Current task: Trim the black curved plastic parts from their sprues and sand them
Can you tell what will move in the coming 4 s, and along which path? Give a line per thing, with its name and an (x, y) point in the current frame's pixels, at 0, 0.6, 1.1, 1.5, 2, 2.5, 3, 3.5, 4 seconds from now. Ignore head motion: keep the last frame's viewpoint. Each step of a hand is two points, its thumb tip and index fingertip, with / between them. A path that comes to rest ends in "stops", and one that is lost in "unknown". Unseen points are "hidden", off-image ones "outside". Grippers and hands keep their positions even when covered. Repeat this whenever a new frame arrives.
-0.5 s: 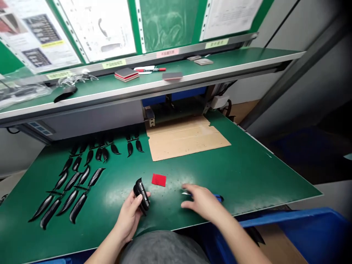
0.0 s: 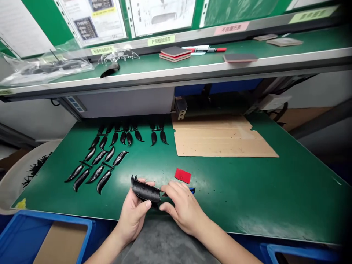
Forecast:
blue utility knife: (190, 191) (195, 181) (196, 186) (177, 194) (178, 193) (188, 190) (198, 188) (201, 189) (179, 197)
pair of short black curved parts: (146, 191) (155, 185) (155, 190) (156, 191) (160, 194) (162, 196) (157, 189) stops
left hand: (149, 199)/(144, 181) (157, 192)/(153, 178) (157, 197)/(153, 181) (158, 198)/(153, 182) (161, 200)/(156, 185) (163, 201)/(157, 186) (160, 195)/(152, 180) (162, 196)/(153, 181) (162, 196)/(152, 184)
right hand: (161, 209)/(161, 193) (167, 198)/(170, 192) (164, 198)/(171, 200) (171, 199)/(175, 198) (179, 200)/(174, 196) (180, 201)/(181, 207) (172, 211)/(175, 200) (169, 206)/(176, 202) (178, 207)/(175, 202)

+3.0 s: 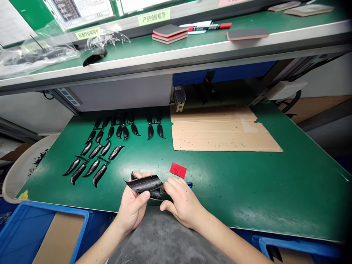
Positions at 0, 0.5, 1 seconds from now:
blue utility knife: (189, 185) (193, 185) (168, 194)

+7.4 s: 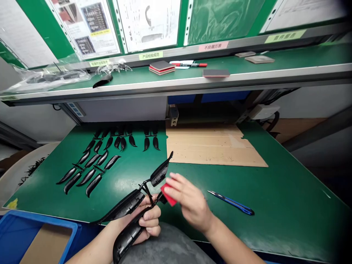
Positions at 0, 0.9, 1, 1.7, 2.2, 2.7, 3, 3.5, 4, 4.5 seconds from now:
red and grey sanding pad: (169, 194) (167, 189) (179, 176) (171, 183) (172, 189) (170, 189) (169, 189) (168, 189) (169, 187) (170, 186)
black plastic sprue: (147, 191) (153, 191) (151, 190) (148, 193) (144, 192) (155, 211) (161, 199) (157, 194) (153, 175) (130, 178)
pair of long black curved parts: (125, 222) (138, 228) (133, 227) (130, 227) (128, 225) (157, 227) (171, 215) (146, 209) (163, 187) hidden
pair of short black curved parts: (160, 177) (169, 168) (166, 169) (163, 172) (158, 171) (166, 193) (169, 191) hidden hidden hidden
left hand: (155, 196)/(155, 203) (157, 189)/(160, 198) (156, 189)/(162, 192) (156, 185)/(159, 189) (153, 182)/(158, 184) (162, 196)/(164, 171) (166, 180)/(161, 187) (163, 186)/(153, 188) (149, 172)/(152, 180) (127, 169)/(122, 178)
right hand: (178, 199)/(164, 193) (173, 185)/(168, 180) (178, 178)/(173, 174) (174, 186)/(166, 182) (177, 189)/(168, 186) (167, 202)/(166, 186) (163, 194)/(164, 190) (179, 184)/(179, 186) (165, 179)/(164, 169) (149, 201)/(147, 193)

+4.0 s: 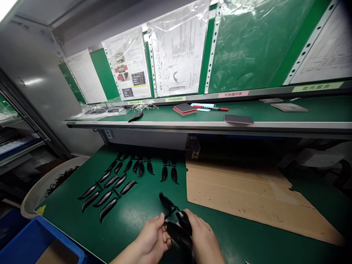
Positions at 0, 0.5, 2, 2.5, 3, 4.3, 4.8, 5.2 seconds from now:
blue utility knife: hidden hidden hidden hidden hidden (219, 252) (220, 258) outside
black plastic sprue: (169, 216) (144, 212) (153, 216) (76, 173) hidden hidden hidden hidden
pair of long black curved parts: (180, 236) hidden (165, 244) (166, 244) (167, 243) outside outside outside
left hand: (166, 211)/(168, 222) (144, 202)/(137, 210) (156, 212)/(161, 221) (99, 177)/(100, 175) (168, 228)/(175, 234) outside outside outside
right hand: (183, 225)/(182, 212) (161, 251)/(161, 238) (162, 250)/(155, 234) unknown

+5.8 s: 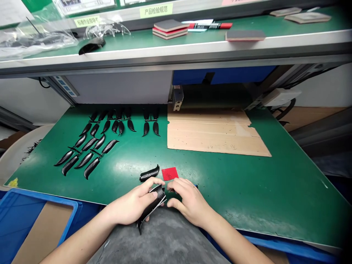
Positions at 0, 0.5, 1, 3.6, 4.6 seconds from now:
blue utility knife: (196, 187) (198, 183) hidden outside (187, 189)
pair of long black curved parts: (152, 205) (154, 204) (155, 208) (265, 254) (265, 254)
pair of short black curved parts: (150, 173) (150, 173) (150, 173) hidden (130, 188)
left hand: (159, 190)/(165, 188) (156, 191)/(161, 190) (158, 197)/(164, 198) unknown
right hand: (167, 202)/(169, 193) (162, 199)/(171, 195) (165, 208)/(168, 210) outside (140, 209)/(155, 191)

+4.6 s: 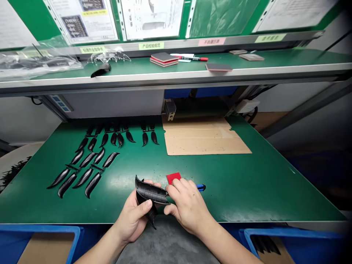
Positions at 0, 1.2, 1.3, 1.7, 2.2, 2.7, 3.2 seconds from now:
blue utility knife: (199, 188) (181, 188) (179, 188) (185, 185) (190, 182) (183, 186) (175, 189)
pair of short black curved parts: (151, 194) (161, 191) (161, 190) (159, 189) (153, 179) (156, 181) (156, 181)
left hand: (150, 200)/(151, 184) (160, 196)/(156, 181) (160, 196)/(155, 180) (157, 193)/(153, 178) (153, 178)/(147, 168) (157, 182)/(148, 170) (154, 182)/(148, 170)
right hand: (163, 214)/(169, 197) (180, 196)/(176, 194) (182, 195)/(173, 193) (182, 193)/(178, 198) (167, 202)/(164, 190) (166, 204)/(171, 204) (176, 196)/(166, 191)

